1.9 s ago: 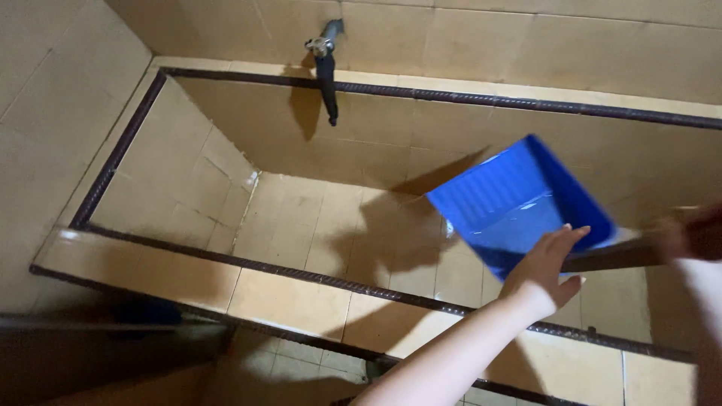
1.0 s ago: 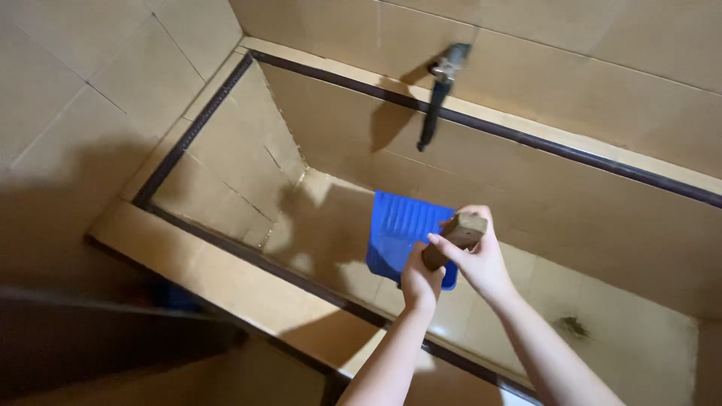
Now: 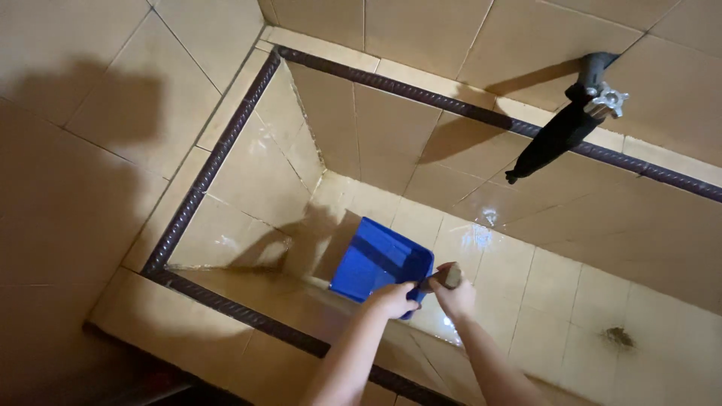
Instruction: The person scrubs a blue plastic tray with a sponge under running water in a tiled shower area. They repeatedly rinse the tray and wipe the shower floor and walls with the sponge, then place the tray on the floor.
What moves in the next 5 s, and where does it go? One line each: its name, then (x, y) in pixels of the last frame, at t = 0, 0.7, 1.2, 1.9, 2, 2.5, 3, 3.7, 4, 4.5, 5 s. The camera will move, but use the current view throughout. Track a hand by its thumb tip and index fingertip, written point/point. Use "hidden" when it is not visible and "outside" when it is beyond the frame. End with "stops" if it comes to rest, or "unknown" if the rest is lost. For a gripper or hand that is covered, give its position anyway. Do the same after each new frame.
blue dustpan with wooden handle: (384, 265) (443, 273) (454, 281) (400, 240) (396, 235) (388, 229) (373, 239) (440, 271) (524, 342) outside hidden
left hand: (419, 304)/(415, 284) (362, 255)/(357, 230) (350, 218)/(350, 203) (349, 220)/(344, 198) (348, 221)/(344, 199) (349, 222)/(344, 199) (333, 236)/(328, 213) (422, 300)/(425, 277) outside outside unknown
right hand: (430, 279)/(440, 269) (494, 299)/(505, 293) (508, 309)/(519, 303) (438, 253)/(448, 246) (433, 248)/(443, 242) (428, 241)/(438, 235) (458, 260)/(463, 253) (611, 363)/(603, 357) outside unknown

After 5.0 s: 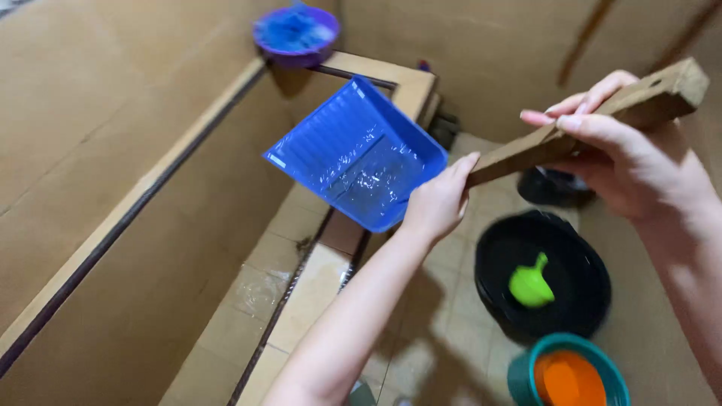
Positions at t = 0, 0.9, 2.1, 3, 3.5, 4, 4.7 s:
blue dustpan with wooden handle: (372, 167) (514, 162) (495, 111) (547, 77) (358, 151) (207, 303) outside
left hand: (463, 188)/(472, 152) (497, 162)/(504, 138) (465, 147)/(452, 140) (425, 153)/(407, 134) (278, 229)/(261, 218) (188, 307)/(166, 300) (197, 374)/(178, 373)
right hand: (569, 122)/(580, 113) (565, 144)/(572, 142) (482, 129)/(486, 116) (514, 49)/(522, 21) (337, 98)/(332, 62) (149, 266)/(133, 239) (175, 397)/(143, 382)

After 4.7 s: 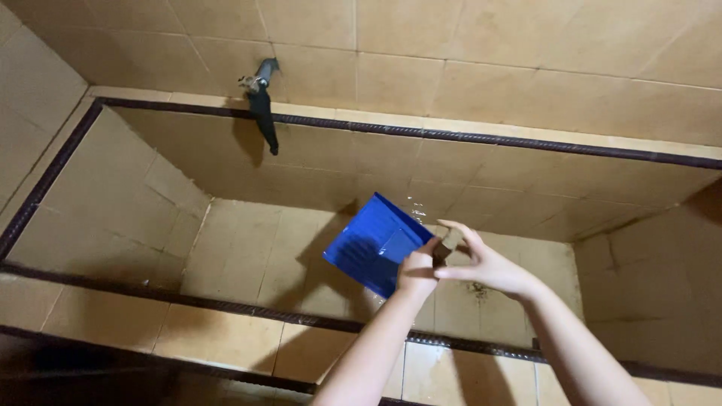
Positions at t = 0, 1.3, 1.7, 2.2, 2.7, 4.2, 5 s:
blue dustpan with wooden handle: (381, 246) (395, 262) (333, 246) (295, 232) (282, 236) (522, 287) outside
left hand: (444, 259)/(440, 239) (287, 236)/(291, 223) (274, 232)/(276, 225) (266, 254)/(265, 249) (274, 261)/(273, 256) (611, 376)/(657, 359) unknown
right hand: (441, 270)/(442, 227) (432, 258)/(444, 251) (371, 253)/(381, 246) (333, 231)/(349, 221) (357, 233)/(360, 231) outside unknown

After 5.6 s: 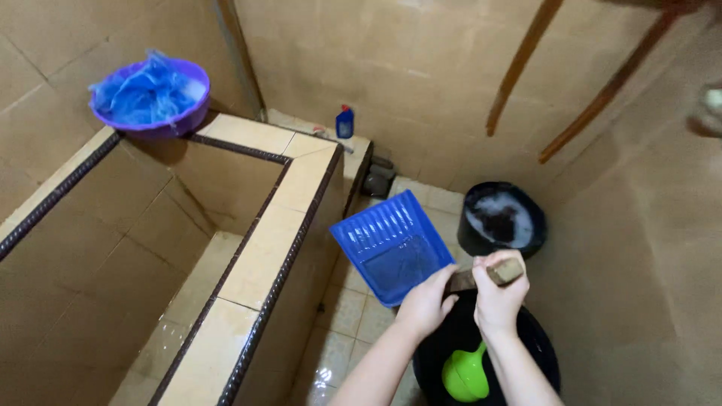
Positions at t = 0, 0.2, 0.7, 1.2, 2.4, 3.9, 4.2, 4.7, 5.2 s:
blue dustpan with wooden handle: (395, 250) (410, 254) (421, 246) (425, 223) hidden outside outside outside outside
left hand: (457, 302)/(461, 271) (422, 305)/(427, 286) (382, 300)/(385, 283) (372, 307)/(375, 288) (158, 383)/(146, 343) outside outside outside outside
right hand: (475, 263)/(491, 268) (456, 263)/(467, 264) (431, 233)/(441, 231) (407, 245)/(413, 233) unknown

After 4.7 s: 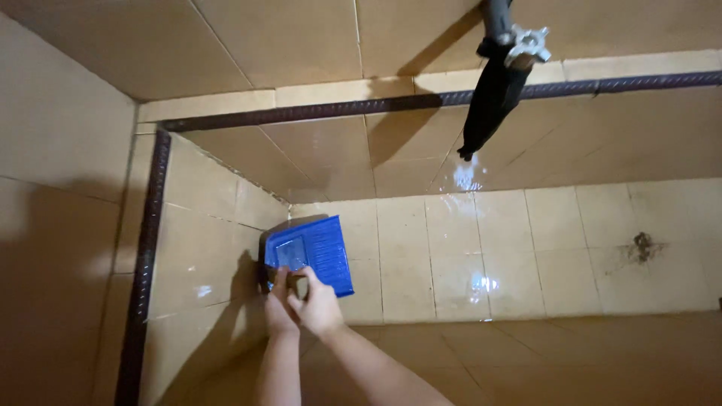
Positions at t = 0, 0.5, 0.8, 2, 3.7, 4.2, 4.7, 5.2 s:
blue dustpan with wooden handle: (307, 257) (320, 258) (365, 253) (340, 237) (360, 237) (330, 251) (379, 246) (435, 249)
left hand: (285, 272)/(295, 270) (295, 281)/(291, 271) (325, 253)/(338, 262) (303, 242)/(315, 248) (342, 239)/(350, 240) (299, 260)/(300, 266) (347, 241)/(354, 254) (415, 258)/(417, 255)
right hand: (290, 292)/(297, 275) (289, 274)/(298, 261) (328, 269)/(338, 254) (315, 261)/(327, 242) (354, 254)/(365, 239) (293, 268)/(305, 253) (349, 262)/(359, 248) (428, 270)/(449, 246)

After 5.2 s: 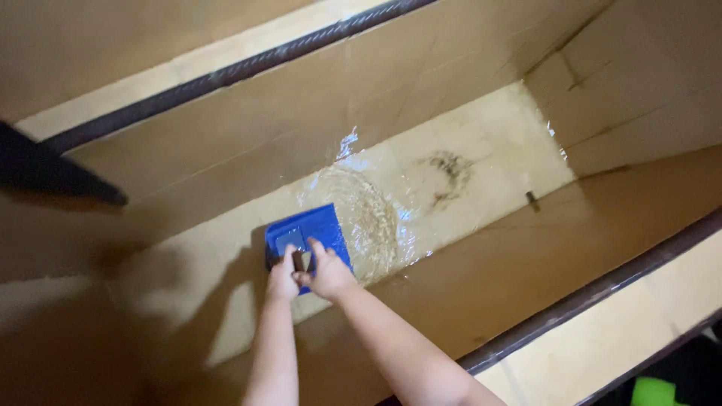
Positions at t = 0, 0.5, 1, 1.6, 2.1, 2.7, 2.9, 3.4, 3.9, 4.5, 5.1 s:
blue dustpan with wooden handle: (307, 242) (347, 222) (375, 199) (384, 171) (501, 167) (707, 182) outside outside hidden outside outside
left hand: (296, 258)/(299, 252) (331, 253)/(322, 237) (356, 237)/(354, 225) (366, 212)/(372, 214) (447, 216)/(445, 203) (579, 196)/(583, 191) (651, 226)/(650, 205) outside outside outside outside
right hand: (295, 277)/(311, 238) (321, 258)/(333, 234) (349, 233)/(352, 220) (373, 231)/(365, 213) (446, 261)/(446, 227) (639, 235)/(672, 243) outside unknown

